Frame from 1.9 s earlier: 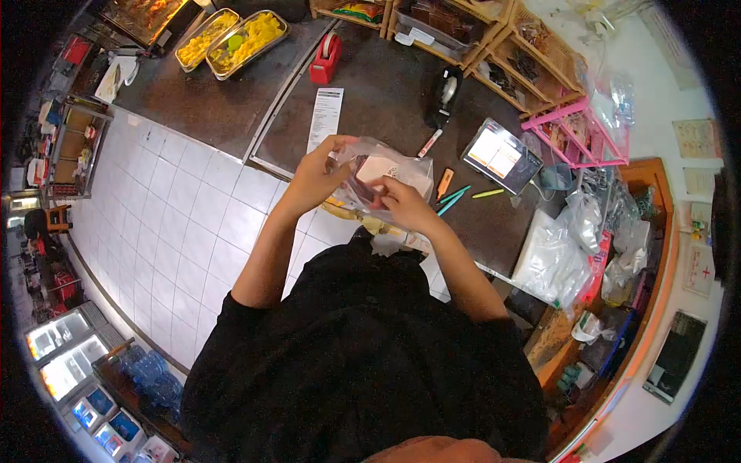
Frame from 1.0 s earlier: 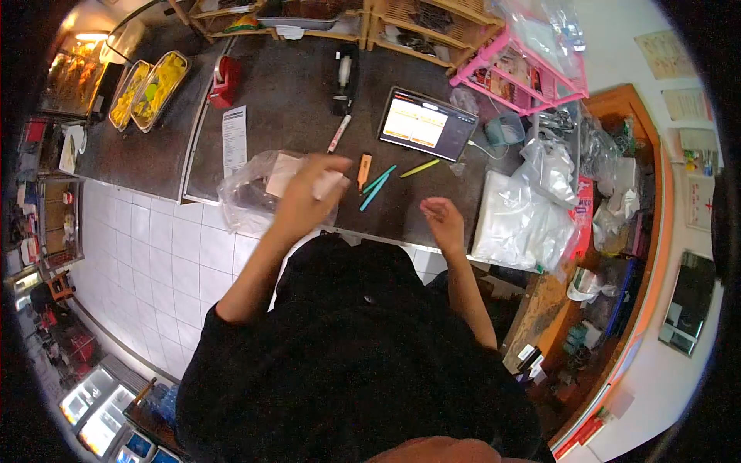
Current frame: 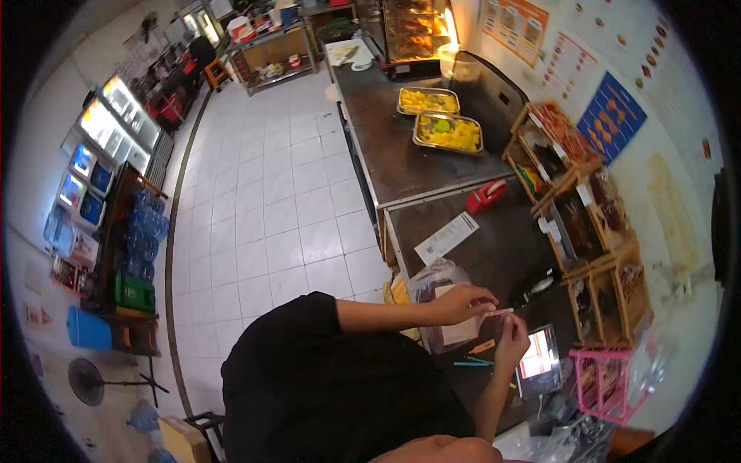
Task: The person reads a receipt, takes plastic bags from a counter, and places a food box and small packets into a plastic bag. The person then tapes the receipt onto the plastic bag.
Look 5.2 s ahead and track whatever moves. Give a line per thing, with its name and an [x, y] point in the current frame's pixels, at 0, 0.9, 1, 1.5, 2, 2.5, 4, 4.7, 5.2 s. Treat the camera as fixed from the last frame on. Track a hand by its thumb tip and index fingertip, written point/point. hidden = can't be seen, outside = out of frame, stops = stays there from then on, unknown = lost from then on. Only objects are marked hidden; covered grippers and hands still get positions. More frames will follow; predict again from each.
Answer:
clear plastic bag: [445, 301] [446, 300] [445, 302] [446, 301] [447, 304] [449, 305] [466, 297] [457, 315] [447, 326]
tan and red food box: [456, 319] [456, 319] [456, 319] [456, 319] [456, 319] [456, 319] [456, 319] [461, 305] [462, 324]
left hand: [491, 310]/[492, 303] [424, 298]/[433, 279] [423, 299]/[432, 281] [422, 302]/[430, 284] [423, 301]/[432, 285] [432, 296]/[438, 281] [440, 275]/[473, 239] [452, 314]/[472, 297] [449, 329]/[469, 307]
right hand: [508, 318]/[508, 315] [528, 275]/[528, 274] [529, 286]/[531, 282] [523, 299]/[535, 301] [512, 301]/[516, 310] [514, 299]/[516, 290] [491, 343]/[502, 343] [483, 338]/[485, 334] [490, 330]/[484, 323]

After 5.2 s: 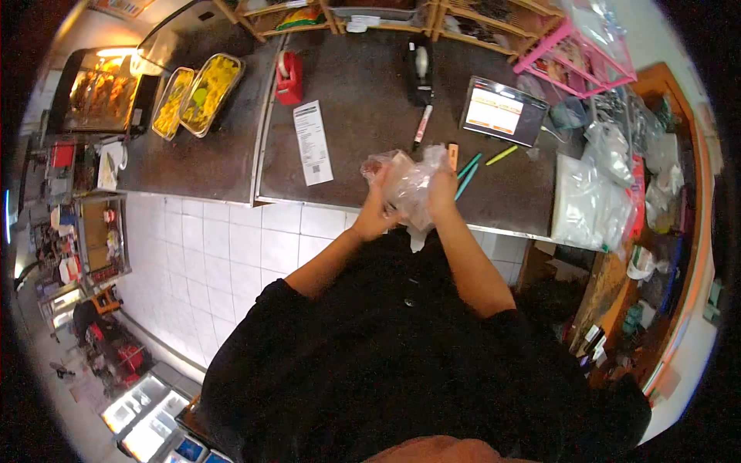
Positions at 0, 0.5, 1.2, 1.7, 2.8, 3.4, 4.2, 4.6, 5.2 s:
clear plastic bag: [408, 188] [393, 193] [400, 179] [405, 201] [385, 163] [382, 170] [394, 171] stops
tan and red food box: [410, 185] [391, 184] [418, 197] [430, 211] [386, 159] [385, 173] [390, 176] [394, 174] [403, 170]
left hand: [407, 207]/[394, 167] [407, 183]/[401, 176] [411, 168]/[418, 139] [425, 174]/[446, 172] [382, 184]/[370, 171] [381, 171]/[363, 166] [398, 171]/[384, 156] [404, 171]/[388, 158] [414, 174]/[396, 152]
right hand: [436, 154]/[424, 156] [419, 226]/[421, 202] [433, 211]/[481, 163] [477, 222]/[490, 189] [577, 107]/[580, 98] [508, 97]/[504, 82] [485, 112]/[479, 101] [480, 116]/[473, 107] [456, 107]/[450, 100]

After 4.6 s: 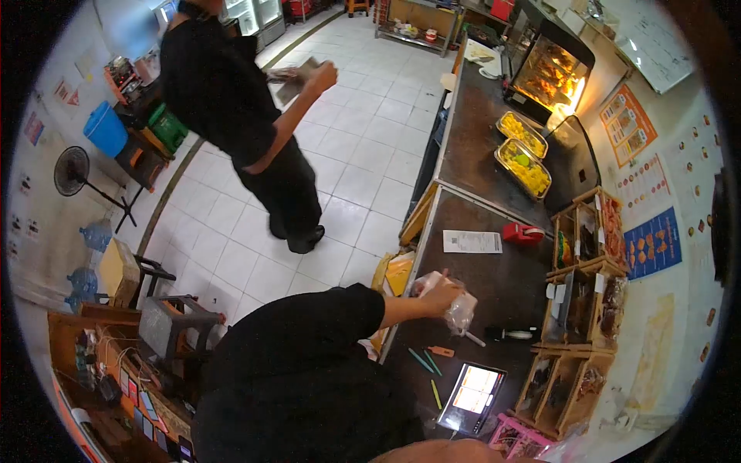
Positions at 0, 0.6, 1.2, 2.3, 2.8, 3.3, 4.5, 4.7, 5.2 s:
clear plastic bag: [449, 303] [444, 305] [438, 304] [434, 301] [438, 305] [435, 297] stops
tan and red food box: [449, 301] [446, 310] [440, 309] [437, 305] [434, 311] [437, 301] stops
left hand: [448, 309]/[461, 298] [439, 318]/[460, 306] [436, 317]/[448, 306] [438, 314]/[443, 312] [438, 311]/[447, 307] [437, 313]/[440, 302] [436, 311]/[438, 300] [436, 309]/[437, 301] [430, 309]/[436, 295]
right hand: [490, 369]/[494, 365] [504, 347]/[508, 344] [554, 294]/[560, 292] [442, 323]/[435, 319] [436, 324]/[431, 321] [438, 314]/[436, 315] stops

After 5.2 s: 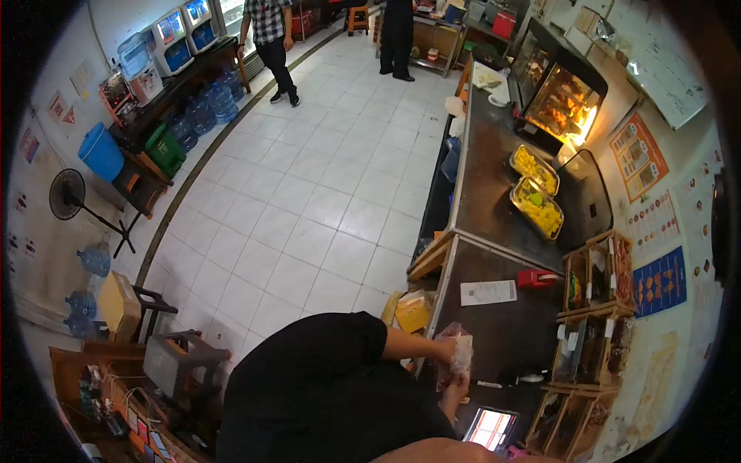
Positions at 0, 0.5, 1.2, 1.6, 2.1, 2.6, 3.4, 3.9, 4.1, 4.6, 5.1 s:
clear plastic bag: [456, 355] [456, 355] [454, 357] [454, 355] [455, 356] [456, 351] [459, 359] [459, 367] [460, 368] [465, 359] [474, 334]
tan and red food box: [459, 359] [458, 359] [456, 362] [457, 362] [457, 362] [459, 354] [459, 363] [460, 368] [460, 369] [465, 360] [475, 337]
left hand: [451, 369]/[456, 353] [455, 368]/[458, 358] [451, 364]/[454, 357] [455, 359]/[458, 354] [453, 363]/[457, 359] [455, 363]/[459, 357] [452, 370]/[461, 362] [450, 370]/[455, 365] [451, 372]/[461, 368] [452, 367]/[461, 366] [464, 333]/[472, 340]
right hand: [457, 372]/[454, 372] [452, 374]/[455, 371] [440, 276]/[436, 255] [409, 239]/[407, 235] [476, 375]/[477, 375] [461, 372]/[458, 372] [459, 377]/[458, 376] [451, 381]/[451, 383] [452, 384]/[452, 386] [462, 381]/[463, 384] [472, 359]/[473, 363]

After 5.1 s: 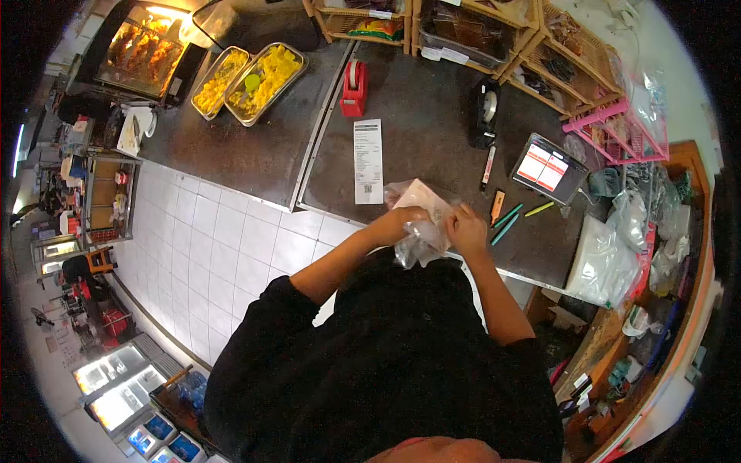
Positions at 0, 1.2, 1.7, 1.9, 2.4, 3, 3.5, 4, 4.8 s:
clear plastic bag: [420, 225] [440, 205] [440, 205] [440, 205] [445, 197] [406, 165] [395, 164] stops
tan and red food box: [424, 212] [434, 214] [434, 214] [434, 214] [430, 202] [405, 172] [387, 177] stops
white paper receipt: [368, 161] [371, 215] [401, 238] [400, 247] [403, 213] [404, 199] [444, 201] stops
left hand: [417, 231]/[427, 222] [379, 218]/[387, 201] [411, 243]/[432, 229] [412, 255]/[435, 244] [402, 202]/[403, 192] [378, 203]/[373, 196] [432, 229]/[436, 226] [497, 184]/[496, 177] [483, 132]/[485, 138]
right hand: [452, 216]/[457, 215] [486, 139]/[486, 143] [501, 227]/[494, 233] [445, 260]/[448, 265] [439, 237]/[453, 245] [459, 195]/[463, 187] [527, 198]/[540, 186] [526, 193]/[539, 181] [497, 172]/[492, 178]

